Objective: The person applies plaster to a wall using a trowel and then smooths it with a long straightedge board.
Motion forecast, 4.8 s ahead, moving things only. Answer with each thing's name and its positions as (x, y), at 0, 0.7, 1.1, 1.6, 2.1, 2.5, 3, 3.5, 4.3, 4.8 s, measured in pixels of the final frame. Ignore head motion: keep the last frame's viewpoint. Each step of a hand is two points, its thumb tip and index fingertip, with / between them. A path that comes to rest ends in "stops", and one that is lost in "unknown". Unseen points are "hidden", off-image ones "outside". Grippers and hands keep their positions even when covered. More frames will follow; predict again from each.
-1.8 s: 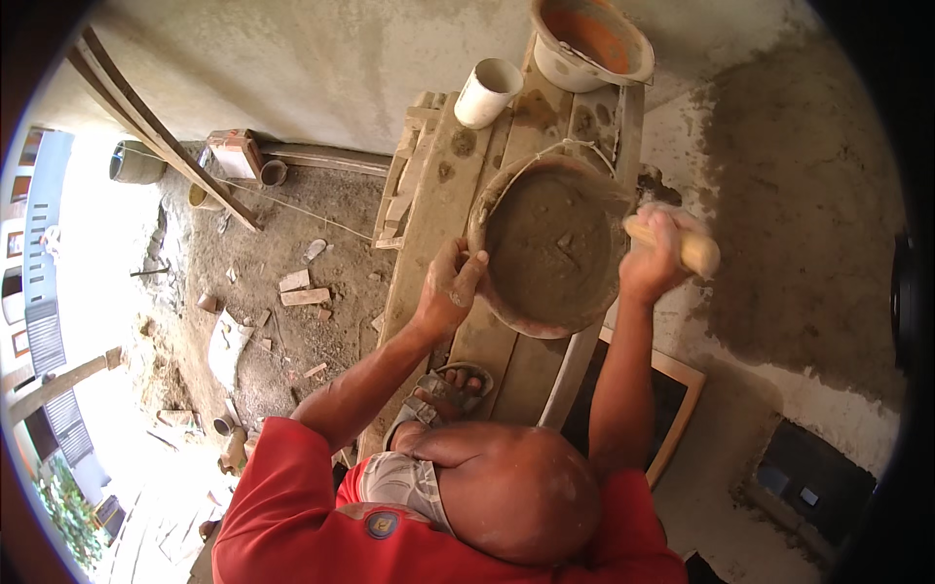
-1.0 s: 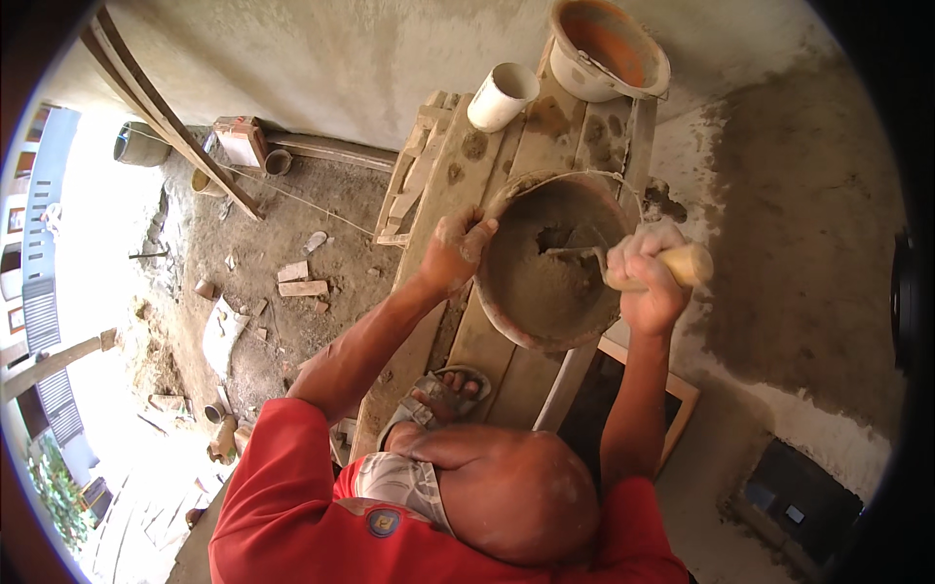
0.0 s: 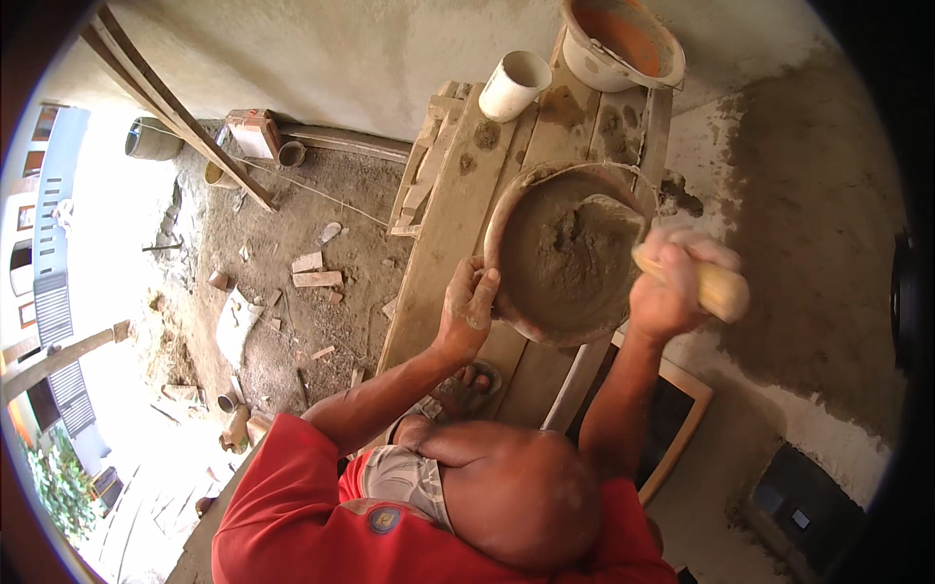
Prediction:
wooden-handled trowel: (640, 245) (577, 282) (639, 242) (566, 194) (533, 214) (602, 243) (618, 299) (610, 296) (633, 277) (583, 291)
left hand: (492, 272)/(499, 273) (492, 251)/(498, 249) (496, 218)/(500, 215) (525, 171)/(527, 168) (529, 167)/(534, 168) (540, 165)/(533, 162) (499, 171)/(493, 164) (511, 322)/(509, 316) (531, 321)/(531, 310) (550, 321)/(545, 301)
right hand: (664, 247)/(687, 249) (558, 318)/(578, 315) (671, 237)/(683, 242) (574, 162)/(582, 163) (545, 237)/(553, 222) (596, 266)/(608, 268) (629, 324)/(657, 329) (627, 314)/(657, 317) (660, 276)/(677, 285) (589, 302)/(607, 305)

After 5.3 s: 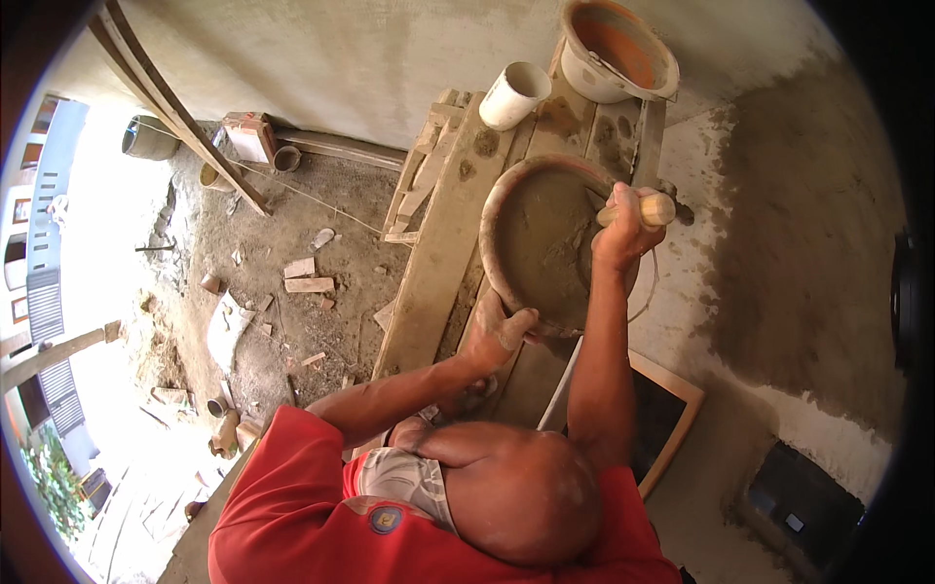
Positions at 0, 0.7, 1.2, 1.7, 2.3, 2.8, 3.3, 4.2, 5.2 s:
wooden-handled trowel: (603, 218) (538, 199) (588, 243) (598, 255) (591, 282) (658, 241) (615, 269) (620, 265) (610, 304)
bucket of grey plaster: (557, 245) (551, 252) (556, 250) (563, 252) (564, 253) (571, 251) (565, 249) (580, 247) (604, 262)
left hand: (532, 310)/(532, 296) (511, 211)/(516, 206) (512, 212)/(521, 204) (479, 253)/(463, 235) (509, 302)/(503, 288) (495, 250)/(490, 227) (532, 176)/(541, 160) (521, 286)/(496, 249) (529, 221)/(527, 198)
right hand: (624, 185)/(626, 196) (534, 200)/(544, 195) (608, 279)/(628, 262) (607, 257)/(622, 257) (589, 285)/(611, 284) (688, 245)/(707, 250) (617, 291)/(637, 295) (614, 303)/(618, 305) (599, 338)/(608, 333)

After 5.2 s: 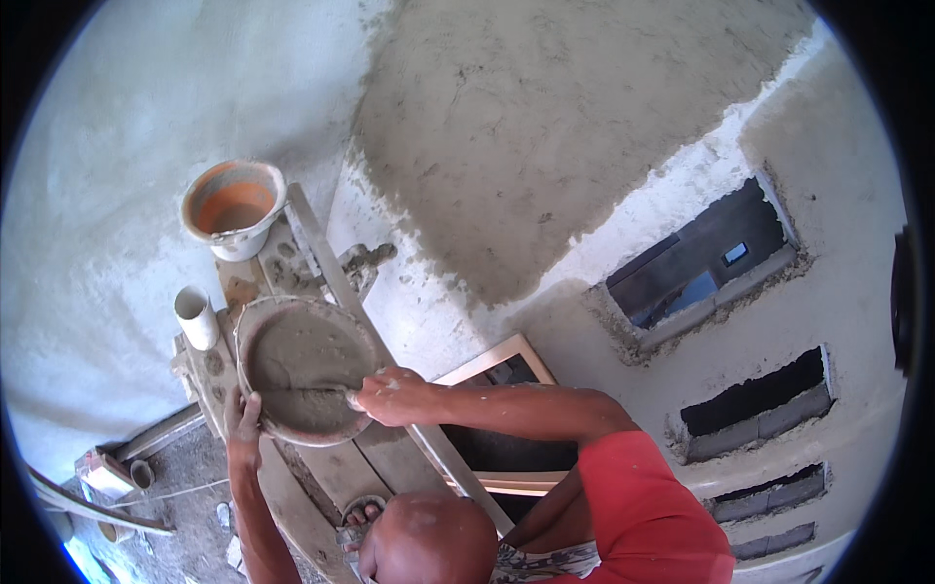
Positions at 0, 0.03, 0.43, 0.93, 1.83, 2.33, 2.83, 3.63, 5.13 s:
wooden-handled trowel: (342, 388) (346, 385) (310, 371) (318, 366) (395, 322) (321, 396) (348, 384) (452, 348) (342, 379)
bucket of grey plaster: (308, 371) (305, 370) (285, 377) stops
left hand: (248, 399)/(240, 381) (240, 402)/(232, 386) (252, 456)/(221, 442) stops
right hand: (362, 414)/(364, 404) (362, 410)/(363, 402) (346, 392)/(351, 387) (342, 387)/(343, 380) (421, 328)/(418, 308) (336, 391)/(342, 380) (365, 393)/(371, 374) (486, 349)/(486, 332) (365, 390)/(365, 368)

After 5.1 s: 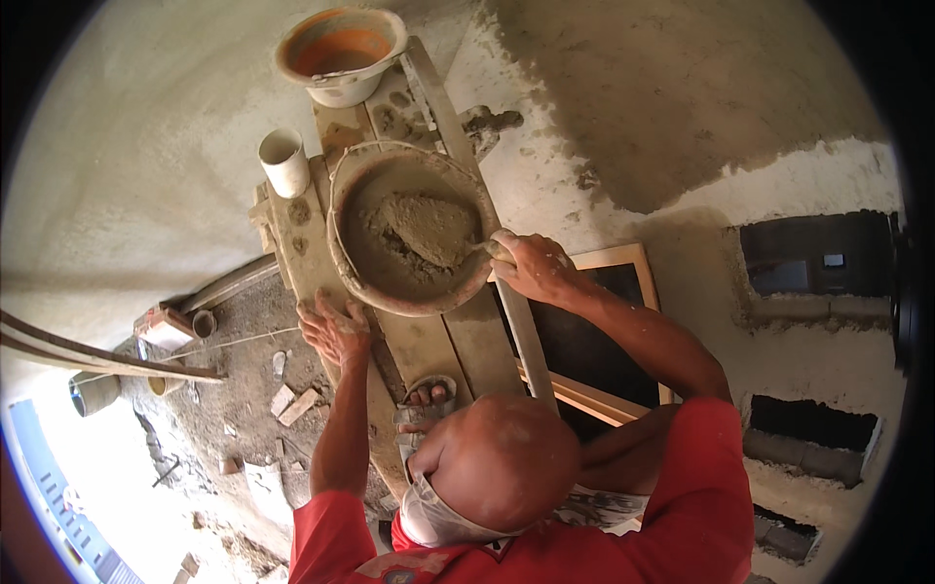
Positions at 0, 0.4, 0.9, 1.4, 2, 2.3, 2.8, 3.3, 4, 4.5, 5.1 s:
wooden-handled trowel: (475, 245) (535, 227) (678, 194) (452, 241) (475, 242) (582, 230) (812, 190) (483, 216) (477, 244) (639, 213) (601, 197)
right hand: (498, 262)/(503, 240) (572, 251)/(552, 216) (679, 200)/(682, 172) (477, 252)/(465, 234) (506, 261)/(507, 236) (627, 265)/(626, 216) (817, 221)/(819, 199) (509, 231)/(505, 211) (503, 257)/(500, 237) (691, 254)/(663, 195) (647, 219)/(637, 178)

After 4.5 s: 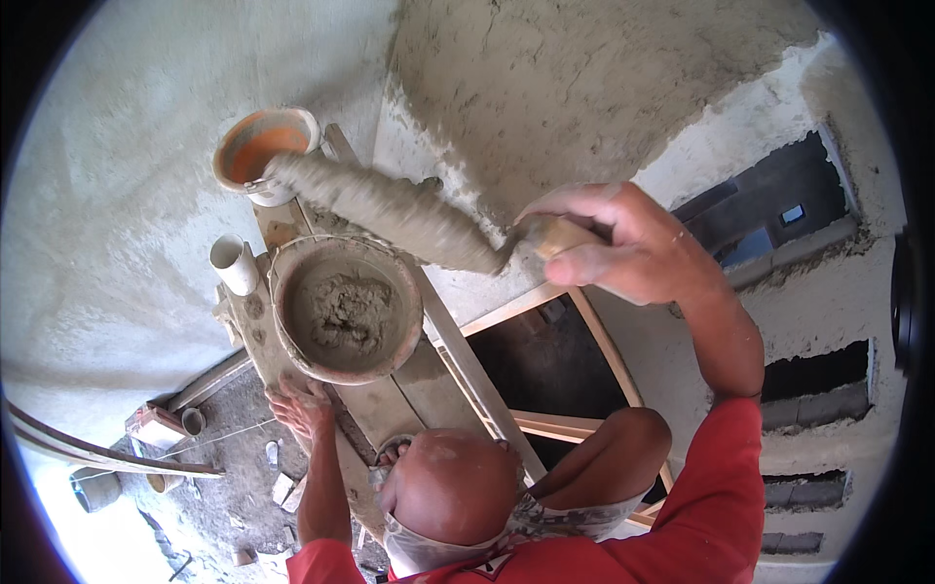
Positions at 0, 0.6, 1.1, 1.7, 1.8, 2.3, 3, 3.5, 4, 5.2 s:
wooden-handled trowel: (494, 253) (492, 243) (381, 322) (440, 277) (495, 274) (739, 146) (383, 315) (412, 303) (536, 150) (385, 310)
right hand: (547, 274)/(522, 228) (538, 250)/(524, 215) (401, 329)/(395, 318) (482, 302)/(473, 258) (556, 303)/(541, 247) (756, 180)/(753, 153) (406, 322)/(399, 308) (438, 312)/(437, 291) (581, 167)/(561, 135) (414, 318)/(405, 297)

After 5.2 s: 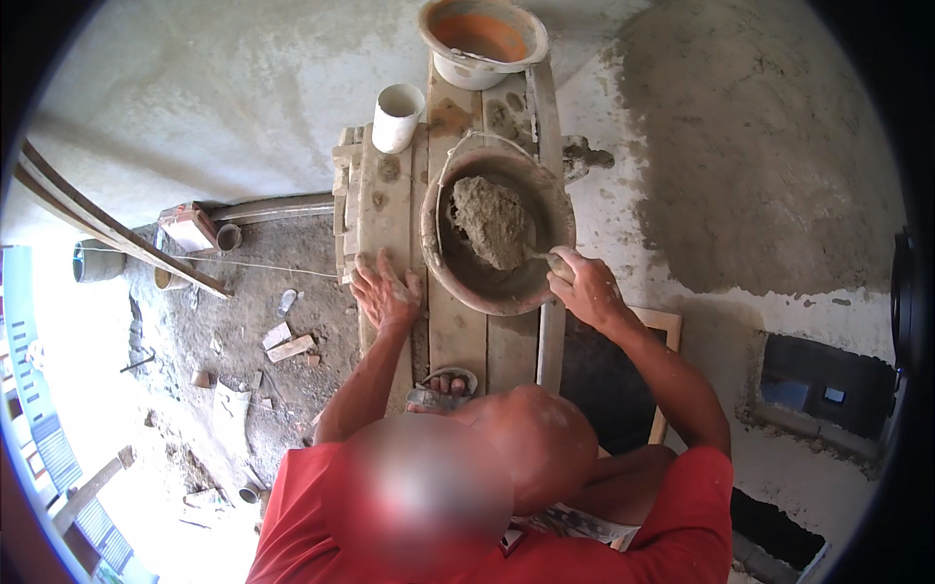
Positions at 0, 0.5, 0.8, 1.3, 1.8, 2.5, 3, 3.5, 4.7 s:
wooden-handled trowel: (527, 253) (624, 188) (757, 148) (644, 228) (527, 255) (657, 152) (859, 180) (552, 238) (708, 237)
right hand: (551, 277)/(552, 252) (654, 239)/(661, 192) (799, 184)/(790, 167) (679, 257)/(682, 223) (552, 278)/(546, 255) (697, 200)/(691, 151) (850, 190)/(853, 178) (567, 259)/(566, 249) (713, 243)/(716, 233)

